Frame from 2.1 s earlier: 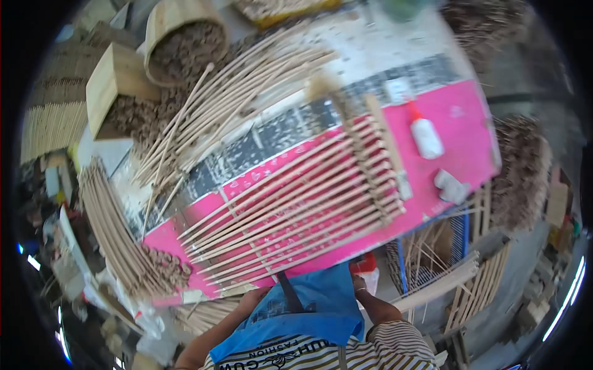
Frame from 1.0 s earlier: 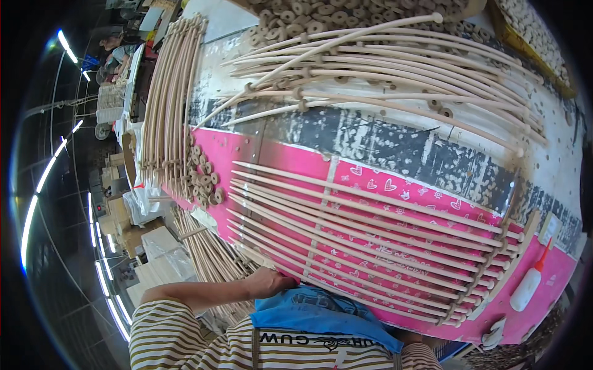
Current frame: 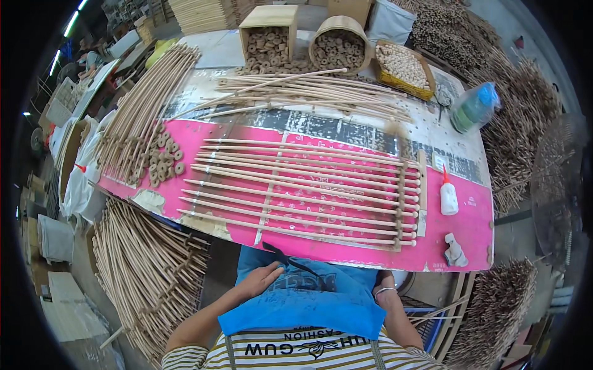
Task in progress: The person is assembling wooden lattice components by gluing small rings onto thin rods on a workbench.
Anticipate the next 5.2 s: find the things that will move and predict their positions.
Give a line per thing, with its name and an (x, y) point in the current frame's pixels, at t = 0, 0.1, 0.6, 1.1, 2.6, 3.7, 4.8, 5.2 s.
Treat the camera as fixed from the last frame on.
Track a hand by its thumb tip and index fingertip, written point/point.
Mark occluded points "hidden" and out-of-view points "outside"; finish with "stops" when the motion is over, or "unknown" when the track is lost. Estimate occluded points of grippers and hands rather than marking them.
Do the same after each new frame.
thin wooden rod with ball end: (315, 148) (315, 148) (315, 148) (312, 154) (312, 132) (313, 140) (317, 133) (317, 133)
small brown ring: hidden hidden hidden hidden (223, 120) (227, 121) (236, 113) (236, 113)
left hand: (283, 269)/(282, 269) (286, 268)/(285, 270) (166, 173)/(168, 173) (182, 176)/(181, 167) (219, 120)/(223, 127) (225, 132)/(228, 115) (184, 168)/(181, 156) (188, 148)/(186, 143)
right hand: (380, 266)/(377, 267) (380, 265)/(376, 266) (361, 174)/(358, 166) (344, 158)/(345, 156) (346, 138)/(346, 134) (338, 144)/(340, 142) (332, 160)/(334, 156) (335, 156)/(335, 153)

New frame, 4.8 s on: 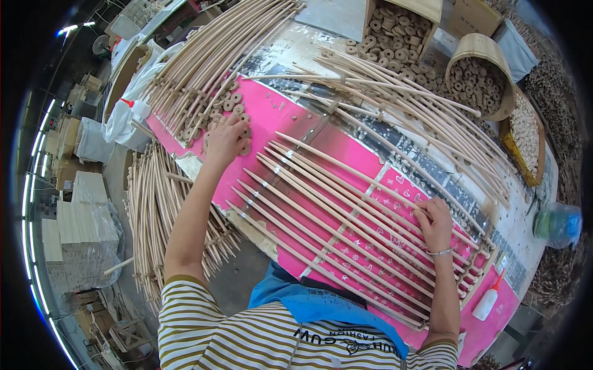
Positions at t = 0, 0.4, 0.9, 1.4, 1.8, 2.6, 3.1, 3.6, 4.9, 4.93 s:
thin wooden rod with ball end: (395, 194) (397, 188) (393, 181) (395, 181) (395, 179) (403, 184) (402, 183) (402, 185) (414, 192) (415, 192)
small brown ring: hidden (256, 117) (273, 114) (273, 109) (302, 116) (312, 122) (313, 118) (309, 115) (330, 124) (331, 123)
left hand: (247, 143)/(247, 128) (258, 125)/(257, 115) (264, 114)/(276, 113) (263, 109)/(276, 109) (299, 113)/(302, 120) (306, 125)/(309, 107) (310, 127)/(321, 111) (306, 124)/(316, 108) (379, 181)/(403, 174) (382, 181)/(405, 174)
right hand: (417, 212)/(420, 208) (421, 209)/(423, 205) (428, 209)/(431, 203) (428, 208)/(431, 203) (426, 208)/(429, 201) (424, 201)/(427, 200) (420, 198)/(423, 199) (415, 197)/(421, 195) (449, 249)/(453, 245) (456, 250)/(460, 245)

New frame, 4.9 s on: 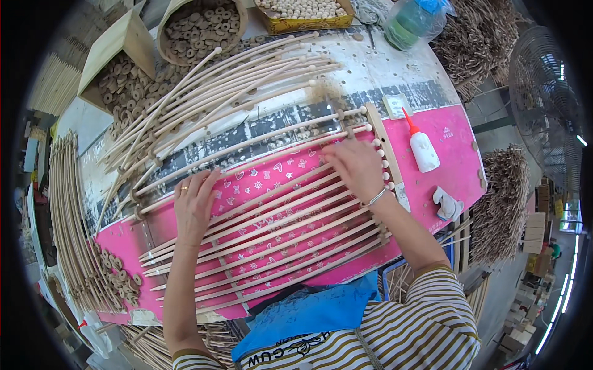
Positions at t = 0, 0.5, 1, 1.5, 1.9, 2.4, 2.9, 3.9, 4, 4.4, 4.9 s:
thin wooden rod with ball end: (248, 162) (254, 162) (255, 162) (255, 162) (252, 164) (225, 170) (231, 166) (236, 160) stops
thin wooden rod with ball end: (259, 199) (259, 199) (259, 199) (259, 199) (259, 199) (259, 199) (259, 199) (259, 199) (259, 199) (252, 191) (246, 185)
left hand: (213, 193)/(216, 169) (215, 181)/(219, 167) (219, 183)/(225, 170) (217, 181)/(223, 168) (207, 194)/(207, 172) (177, 264)/(171, 253) (153, 219)/(142, 200) (125, 238)/(116, 228) (122, 255)/(114, 245) (141, 276)/(132, 268) (131, 256)/(131, 246)
right hand: (332, 157)/(330, 149) (353, 140)/(349, 126) (350, 140)/(347, 127) (378, 123)/(377, 113) (348, 145)/(345, 137) (284, 191)/(279, 182) (265, 163)/(256, 152) (274, 181)/(271, 173) (279, 190)/(277, 183) (281, 184)/(281, 180) (279, 178)/(277, 174)

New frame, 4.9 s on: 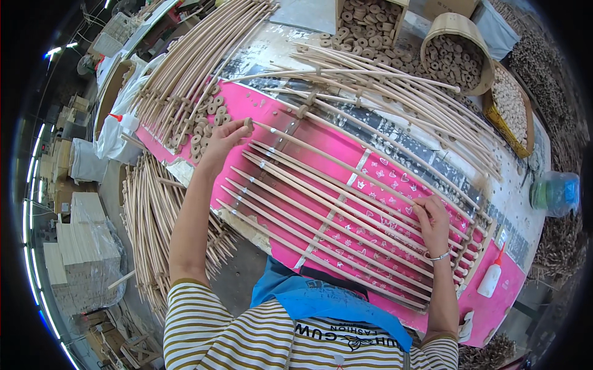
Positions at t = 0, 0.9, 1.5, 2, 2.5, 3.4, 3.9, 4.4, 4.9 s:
thin wooden rod with ball end: (380, 185) (378, 175) (380, 181) (383, 178) (383, 176) (390, 173) stops
thin wooden rod with ball end: (372, 202) (372, 202) (372, 202) (372, 202) (372, 202) (376, 196) (375, 189) stops
small brown ring: (248, 123) (275, 119) (280, 115) (291, 119) (298, 121) stops
small brown ring: hidden hidden hidden hidden hidden hidden (254, 122) (274, 127) (279, 124)
left hand: (246, 128)/(251, 122) (272, 120)/(276, 124) (264, 114)/(266, 119) (282, 126)/(291, 110) (289, 128)/(297, 113) (221, 140)/(226, 125) (246, 124)/(254, 124) (267, 128)/(276, 131) (266, 122)/(273, 124)
right hand: (417, 207)/(418, 203) (420, 202)/(423, 200) (405, 194)/(410, 194) (411, 198)/(416, 195) (414, 195)/(418, 195) (407, 211)/(407, 209) (410, 209)/(411, 206) (408, 208)/(412, 204) (402, 198)/(405, 198)

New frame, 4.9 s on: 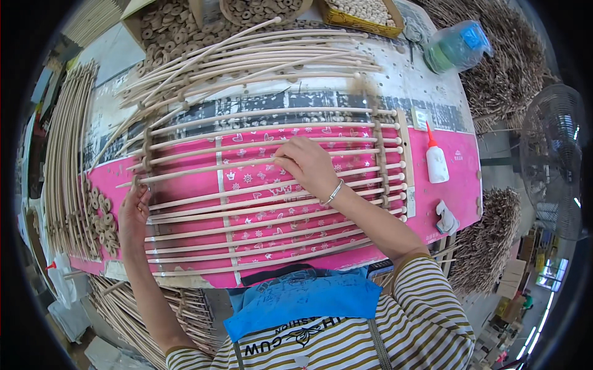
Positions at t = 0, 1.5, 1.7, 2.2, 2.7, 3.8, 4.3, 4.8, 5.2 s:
thin wooden rod with ball end: (268, 187) (262, 181) (258, 175) (251, 176) (248, 175) (257, 179) (254, 176) stops
thin wooden rod with ball end: (270, 200) (270, 200) (270, 200) (270, 200) (270, 200) (270, 200) (270, 200) (263, 192) (258, 186)
small brown ring: hidden hidden hidden (122, 203) (135, 197) (142, 200) (151, 191) stops
left hand: (131, 187)/(138, 182) (108, 223)/(101, 215) (115, 223)/(107, 213) (117, 206)/(120, 205) (133, 200)/(131, 199) (142, 202)/(142, 202) (117, 223)/(115, 219) (123, 235)/(111, 224) (119, 224)/(110, 220)
right hand: (277, 160)/(282, 156) (288, 185)/(288, 179) (289, 178)/(289, 174) (286, 175)/(284, 170) (282, 174)/(283, 169) (269, 182)/(273, 174) (287, 194)/(288, 187) (290, 191)/(292, 189) (289, 189)/(290, 186)

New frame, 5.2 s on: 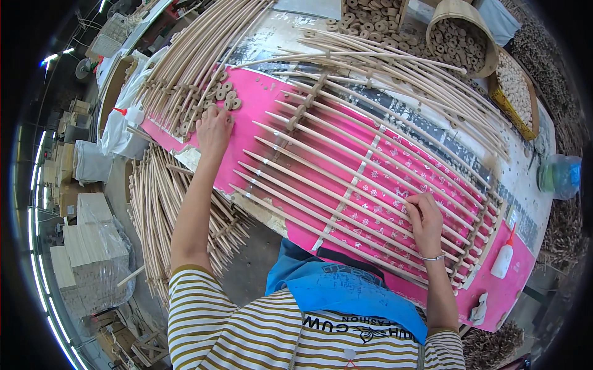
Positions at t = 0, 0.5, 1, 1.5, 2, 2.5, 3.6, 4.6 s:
small brown ring: hidden (257, 123) (270, 129) (283, 136) (287, 136) (282, 139) stops
small brown ring: hidden hidden hidden hidden hidden hidden (254, 135) (263, 147)
left hand: (229, 126)/(224, 116) (250, 120)/(257, 118) (266, 125)/(272, 131) (269, 136)/(265, 130) (281, 143)/(284, 127) (225, 139)/(223, 126) (250, 136)/(247, 135) (264, 149)/(263, 147)
right hand: (408, 205)/(410, 203) (410, 203)/(412, 200) (407, 200)/(411, 198) (409, 199)/(412, 199) (406, 203)/(411, 195) (396, 214)/(399, 209) (394, 212)/(397, 206) (382, 205)/(388, 205)

